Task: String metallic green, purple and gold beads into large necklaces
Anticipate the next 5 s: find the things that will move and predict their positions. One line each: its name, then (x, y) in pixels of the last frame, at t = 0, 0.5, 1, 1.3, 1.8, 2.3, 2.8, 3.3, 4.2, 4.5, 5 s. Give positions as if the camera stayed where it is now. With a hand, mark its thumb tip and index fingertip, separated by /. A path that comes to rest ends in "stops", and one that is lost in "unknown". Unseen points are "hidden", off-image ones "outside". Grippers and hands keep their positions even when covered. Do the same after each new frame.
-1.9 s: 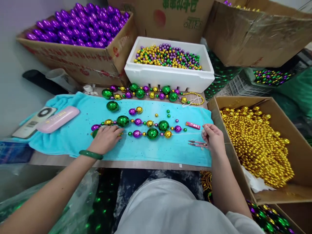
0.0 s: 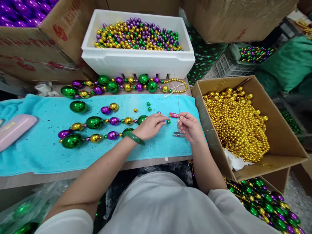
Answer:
long beading needle with thread: (177, 98) (181, 99) (182, 102) (174, 105) (157, 113) (147, 116) (144, 117) (148, 117) (143, 122) (145, 120) (151, 110)
small green bead: (148, 104) (148, 104) (148, 104) (145, 101) (139, 95) (126, 98) (124, 103) (155, 122) (151, 128) (153, 127) (160, 122)
medium purple bead: (106, 110) (106, 110) (106, 110) (106, 110) (106, 110) (106, 110) (106, 110) (104, 106) (116, 104) (124, 107) (155, 117)
left hand: (165, 122)/(170, 122) (159, 122)/(158, 124) (139, 113)/(138, 114) (149, 103)/(149, 102) (137, 93)/(141, 92) (127, 97)/(126, 93) (128, 106)/(124, 90) (108, 110)/(107, 105) (114, 102)/(118, 100) (128, 111)/(126, 100) (134, 113)/(136, 106)
right hand: (180, 116)/(179, 116) (183, 117)/(182, 117) (184, 117)/(184, 117) (180, 121)/(179, 122) (169, 126)/(169, 127) (160, 128)/(160, 129) (157, 128)/(157, 129) (158, 126)/(160, 126) (154, 131)/(155, 133) (156, 129)/(157, 132) (161, 125)/(162, 126)

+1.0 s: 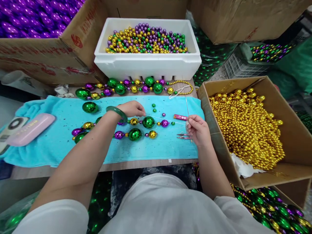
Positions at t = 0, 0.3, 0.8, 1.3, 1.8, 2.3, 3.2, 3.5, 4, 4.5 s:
long beading needle with thread: (187, 104) (178, 107) (161, 115) (152, 117) (149, 118) (152, 118) (147, 123) (149, 122) (156, 112) (157, 114)
small green bead: (154, 105) (151, 103) (144, 98) (132, 100) (130, 105) (159, 124) (155, 130) (157, 129) (164, 124) (165, 125)
medium purple bead: (113, 111) (113, 111) (113, 111) (113, 111) (113, 111) (112, 108) (123, 106) (130, 109) (160, 119) (160, 119)
left hand: (144, 115)/(143, 116) (154, 105)/(154, 103) (142, 95)/(146, 94) (133, 99)/(132, 95) (133, 107)/(130, 93) (116, 111)/(115, 106) (121, 104)/(124, 102) (133, 113)/(132, 102) (139, 115)/(142, 108) (144, 107)/(144, 105)
right hand: (189, 119)/(188, 120) (184, 124)/(183, 124) (173, 128)/(173, 129) (164, 130)/(164, 131) (161, 130)/(161, 131) (162, 127)/(164, 128) (158, 133)/(159, 135) (160, 131)/(161, 133) (165, 127)/(166, 128) (167, 127)/(168, 129)

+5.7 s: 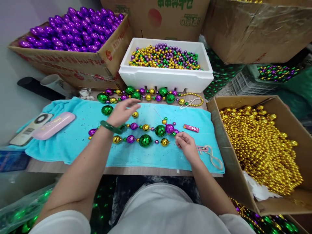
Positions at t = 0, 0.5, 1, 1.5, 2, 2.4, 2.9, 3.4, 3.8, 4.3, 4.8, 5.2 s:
green, purple and gold bead necklace: (133, 133) (133, 133) (133, 133) (133, 133) (133, 133) (133, 133) (133, 133) (133, 133) (133, 133) (133, 136) (129, 137) (126, 136)
long beading needle with thread: (165, 121) (168, 123) (155, 133) (154, 134) (164, 131) (172, 132) (178, 131) (183, 126) (180, 123) (207, 108) (208, 115) (226, 113)
medium gold bead: (165, 142) (165, 142) (165, 142) (165, 142) (165, 142) (165, 142) (165, 142) (165, 142) (165, 142) (151, 144) (135, 145) (135, 144)
small green bead: (174, 134) (175, 134) (166, 142) (166, 144) (173, 141) (181, 143) (182, 152) hidden hidden hidden (144, 143) (144, 143)
medium purple bead: (170, 129) (171, 129) (161, 137) (161, 137) (169, 135) (176, 137) (176, 143) (179, 146) (177, 143) (175, 146) (150, 144) (150, 144)
small gold bead: (164, 122) (165, 122) (153, 131) (153, 132) (164, 129) (173, 133) hidden hidden hidden hidden (158, 144) (158, 144)
large green bead: (107, 110) (109, 106) (130, 111) (133, 113) (156, 122) (167, 126) (176, 136) (182, 140) (183, 139) (187, 145) (167, 143) (167, 143)
left hand: (141, 107)/(140, 103) (117, 110)/(112, 104) (123, 107)/(131, 109) (125, 107)/(136, 110) (152, 123)/(153, 115) (168, 129)/(167, 119) (181, 125)/(183, 125) (197, 116)/(199, 120) (180, 104)/(184, 106) (169, 150)/(169, 144) (140, 147)/(140, 143) (134, 148)/(138, 142)
right hand: (176, 137)/(177, 139) (177, 137)/(177, 139) (168, 145)/(169, 147) (168, 147)/(170, 148) (174, 143)/(175, 144) (182, 146)/(182, 139) (183, 147)/(182, 140) (181, 134)/(179, 133) (185, 135)/(183, 135) (206, 134)/(203, 134) (206, 134)/(205, 135) (219, 133)/(218, 133)

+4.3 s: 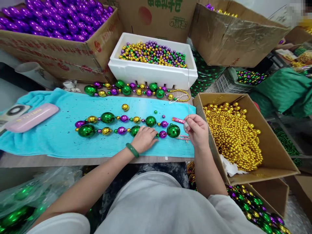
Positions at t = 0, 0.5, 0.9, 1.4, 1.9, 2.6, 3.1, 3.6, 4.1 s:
green, purple and gold bead necklace: (123, 125) (119, 128) (117, 126) (120, 124) stops
long beading needle with thread: (188, 98) (191, 106) (206, 105) (183, 108) (178, 110) (162, 114) (161, 115) (161, 117) (164, 114)
medium gold bead: (141, 134) (125, 135) (126, 133) (126, 130) stops
medium purple bead: (163, 135) (140, 134) stops
large green bead: (173, 131) (156, 133) stops
small purple bead: (163, 116) (163, 116) (163, 116) (163, 116) (164, 110) (148, 97) (146, 99) (149, 104) (170, 124)
left hand: (158, 140)/(158, 135) (130, 137)/(130, 134) (125, 139)/(128, 134) (147, 111)/(148, 111) (164, 111)/(166, 112) (147, 96)/(151, 94) (145, 97)/(150, 97) (148, 95)/(154, 102) (131, 109)/(129, 106)
right hand: (188, 119)/(185, 120) (190, 123)/(189, 124) (200, 122)/(200, 122) (186, 122)/(184, 121) (182, 123)/(179, 123) (172, 127)/(170, 128) stops

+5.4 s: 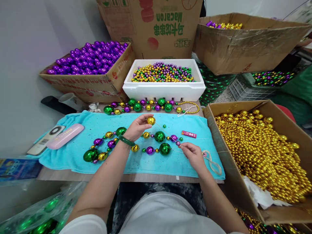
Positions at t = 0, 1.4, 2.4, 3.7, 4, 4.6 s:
long beading needle with thread: (167, 134) (177, 130) (172, 130) (190, 121) (201, 121) (208, 123)
small purple bead: (178, 143) (184, 141) (181, 140) hidden (175, 154) (172, 150)
medium gold bead: (151, 120) (181, 136) (177, 135) (181, 157) (181, 154) (178, 150)
small green bead: (164, 126) (165, 117) (160, 117) (185, 155) (186, 152) (185, 150)
left hand: (153, 126)/(153, 116) (166, 116)/(168, 116) (163, 118)/(162, 111) (172, 138)/(173, 131) (142, 155)/(143, 147) (93, 150)/(100, 145)
right hand: (181, 146)/(179, 149) (188, 144)/(186, 145) (184, 144)/(182, 145) (188, 142)/(189, 142) (207, 139)/(208, 138) (216, 133)/(219, 134)

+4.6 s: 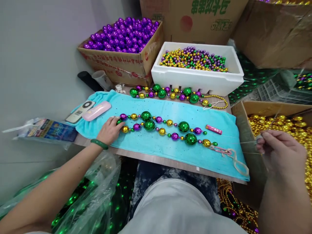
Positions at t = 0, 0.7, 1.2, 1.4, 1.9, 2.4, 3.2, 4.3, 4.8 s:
green, purple and gold bead necklace: (157, 126) (153, 124) (149, 121) (147, 118) (149, 114) (151, 114) (160, 113) (184, 120) (184, 120)
long beading needle with thread: (253, 120) (281, 55) (266, 79) (220, 116) (213, 113) (252, 115) hidden hidden hidden
medium purple bead: (175, 136) (175, 136) (150, 142) (142, 134) (147, 122) (146, 121) hidden hidden hidden
large green bead: (191, 139) hidden hidden hidden (156, 129) (148, 131) (130, 126) (137, 129) hidden
medium gold bead: (207, 143) (203, 142) (174, 145) (166, 135) hidden hidden hidden (147, 135) (147, 135)
small green bead: (215, 144) (194, 144) (181, 144) (173, 136) hidden hidden hidden (153, 132) (153, 132)
left hand: (121, 128)/(126, 125) (213, 148)/(216, 142) (178, 151)/(176, 144) (163, 135)/(163, 134) (177, 139)/(178, 133) (169, 138)/(164, 139) (145, 129)/(144, 128) (174, 141)/(176, 138) (225, 141)/(225, 140)
right hand: (263, 132)/(268, 134) (250, 120)/(248, 121) (241, 125)/(241, 126) (218, 131)/(219, 133) (209, 134)/(209, 136) (256, 133)/(258, 134) (295, 147)/(296, 148) (251, 156)/(244, 155) outside

